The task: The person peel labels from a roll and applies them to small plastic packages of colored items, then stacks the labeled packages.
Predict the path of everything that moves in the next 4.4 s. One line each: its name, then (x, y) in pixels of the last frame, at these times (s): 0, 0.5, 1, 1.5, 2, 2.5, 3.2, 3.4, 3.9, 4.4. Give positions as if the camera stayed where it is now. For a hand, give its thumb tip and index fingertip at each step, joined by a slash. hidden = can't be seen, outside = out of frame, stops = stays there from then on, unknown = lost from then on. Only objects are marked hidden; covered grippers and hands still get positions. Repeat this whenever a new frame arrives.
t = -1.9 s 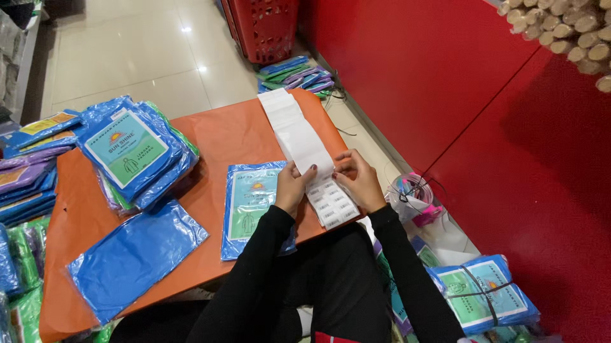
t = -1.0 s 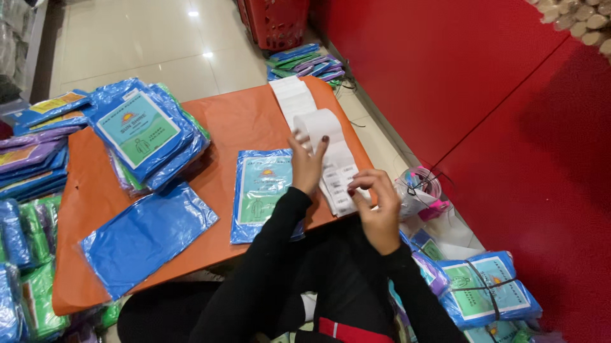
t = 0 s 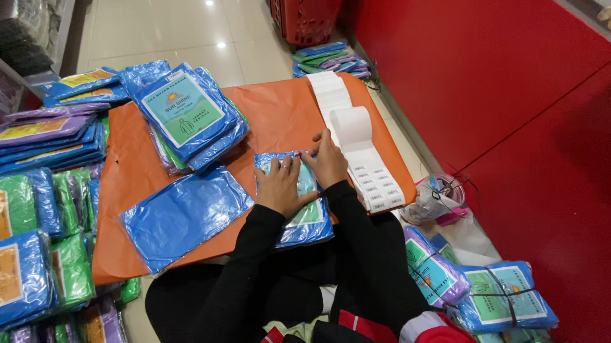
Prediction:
white barcode label strip: (355, 141) (355, 141) (355, 141) (355, 141) (355, 141) (355, 141) (371, 143) (374, 145) (367, 143) (361, 142)
blue raincoat packet: (292, 198) (292, 198) (266, 163) (172, 121) (189, 159) stops
blue raincoat packet: (187, 215) (187, 215) (187, 215) (187, 215) (282, 216) (296, 179) stops
small barcode sticker: (301, 155) (303, 159) (247, 125) (170, 78) (185, 114) stops
small barcode sticker: hidden hidden hidden hidden hidden hidden hidden hidden (392, 162) (358, 211)
left hand: (322, 193)/(295, 157) (322, 201)/(296, 166) (239, 190)/(265, 159) (241, 191)/(216, 139) (279, 257)/(292, 225) (266, 169)/(269, 137) (371, 151)/(358, 142) (380, 151)/(370, 151) (381, 145)/(372, 151) (357, 132)/(345, 131)
right hand: (304, 155)/(316, 142) (320, 153)/(321, 145) (378, 206)/(392, 199) (371, 207)/(380, 202) (398, 212)/(410, 208) (413, 187)/(418, 182) (394, 158)/(400, 145) (400, 155)/(397, 150) (394, 160)/(399, 155) (366, 212)/(366, 210)

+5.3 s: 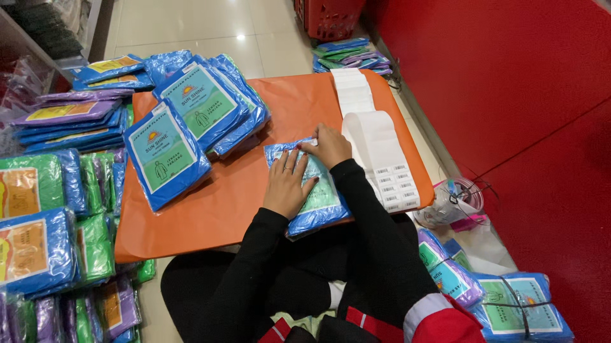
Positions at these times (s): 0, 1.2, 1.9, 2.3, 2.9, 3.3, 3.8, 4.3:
blue raincoat packet: (164, 154) (151, 164) (109, 102) hidden hidden hidden hidden hidden
blue raincoat packet: (307, 186) (181, 140) (151, 81) (207, 108) (197, 97) (169, 93) (161, 109) (161, 109)
stack of colored raincoat packets: (210, 107) (210, 107) (210, 107) (217, 135) (195, 111) (167, 109) (164, 123) (164, 123)
small barcode sticker: (308, 143) (172, 77) (143, 15) (202, 65) (179, 52) (162, 42) hidden hidden
left hand: (318, 178)/(306, 157) (130, 164)/(117, 163) (147, 134)/(99, 106) (185, 104)/(188, 113) (194, 131)/(165, 99) (153, 94)/(131, 92) (123, 108)/(112, 105) (500, 221)/(509, 198)
right hand: (301, 146)/(315, 140) (161, 133)/(194, 89) (148, 91)/(181, 37) (214, 114)/(238, 68) (226, 122)/(223, 79) (177, 83)/(205, 72) (237, 123)/(249, 92) outside

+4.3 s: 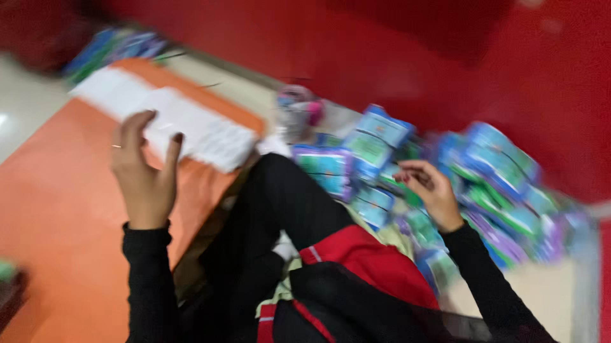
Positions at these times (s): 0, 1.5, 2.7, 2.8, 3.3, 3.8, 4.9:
string-tied bundle of packets: hidden (226, 205) outside outside outside outside outside
left hand: (176, 135)/(158, 116) (197, 220)/(175, 208) outside outside outside outside outside
right hand: (407, 178)/(401, 166) (341, 220)/(267, 177) outside outside outside (15, 337)/outside outside

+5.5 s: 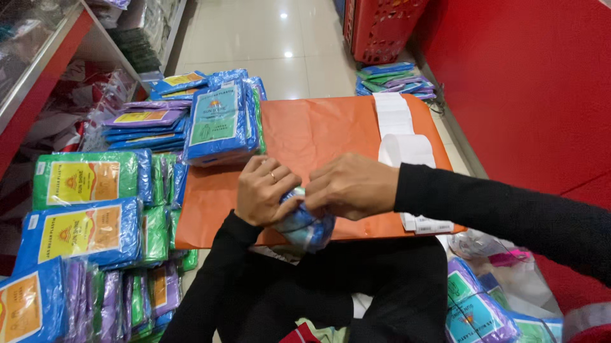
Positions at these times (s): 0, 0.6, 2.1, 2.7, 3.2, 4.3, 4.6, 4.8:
string-tied bundle of packets: (304, 219) (305, 220) (304, 209) (311, 192) (320, 161) (342, 194) stops
left hand: (308, 198)/(299, 182) (306, 186)/(295, 189) (288, 188)/(281, 193) (296, 149)/(284, 163) (309, 104)/(295, 119) (336, 223)/(333, 182) (324, 208)/(327, 183) (336, 200)/(324, 192)
right hand: (322, 201)/(329, 206) (324, 216)/(334, 220) (309, 231)/(328, 215) (312, 232)/(319, 221) (371, 192)/(389, 163) (335, 131)/(345, 143) (341, 119)/(350, 135) (337, 121)/(345, 136)

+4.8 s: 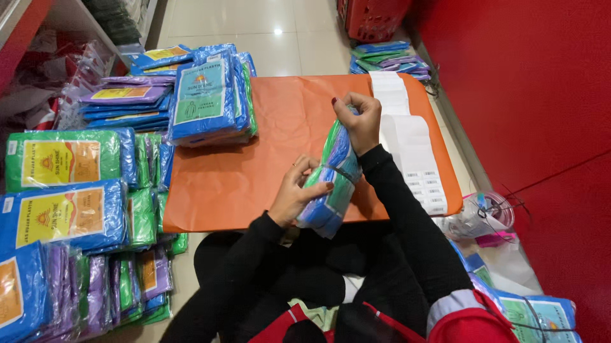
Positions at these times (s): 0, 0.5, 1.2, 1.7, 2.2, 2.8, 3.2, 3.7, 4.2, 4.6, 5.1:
string-tied bundle of packets: (334, 175) (336, 166) (323, 167) (310, 170) (320, 163) (311, 193) (322, 175) (296, 163) (298, 165) (305, 168) (313, 172)
left hand: (331, 183)/(319, 175) (301, 193)/(296, 175) (288, 183)/(301, 179) (284, 137)/(287, 131) (291, 161)/(289, 153) (305, 164)/(311, 141) (314, 195)/(298, 158) (294, 174)/(277, 165) (296, 184)/(281, 169) (294, 180)/(283, 169) (237, 150)/(221, 136)
right hand: (333, 99)/(341, 116) (349, 103)/(352, 113) (308, 102)/(322, 114) (287, 113)/(302, 119) (341, 101)/(357, 125) (312, 129)/(333, 148) (309, 89)/(323, 107) (315, 186)/(318, 166) (318, 191)/(326, 165) (334, 183)/(335, 184) (338, 179)/(339, 178)

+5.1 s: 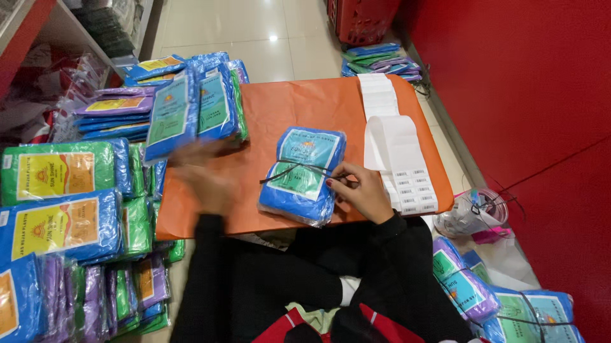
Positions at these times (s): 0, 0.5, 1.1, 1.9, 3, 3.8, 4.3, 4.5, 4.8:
blue raincoat packet: (172, 112) (202, 96) (202, 105) (249, 93) stops
stack of colored raincoat packets: (214, 105) (214, 105) (214, 105) (244, 103) stops
string-tied bundle of packets: (303, 175) (301, 174) (305, 173) (304, 172) (307, 180) (320, 197) (323, 209) stops
left hand: (228, 156)/(212, 142) (211, 133)/(219, 119) (200, 120)/(154, 119) (275, 116)/(262, 98) (287, 227)/(290, 160) (305, 250)/(288, 183) (309, 231)/(287, 201) (307, 231)/(286, 198) (306, 246)/(311, 226)
right hand: (327, 182)/(329, 180) (324, 178)/(329, 176) (327, 182)/(332, 180) (326, 182)/(333, 174) (319, 228)/(334, 176) (338, 230)/(355, 196) (340, 239)/(354, 234) (334, 238)/(349, 222) (332, 211)/(333, 156)

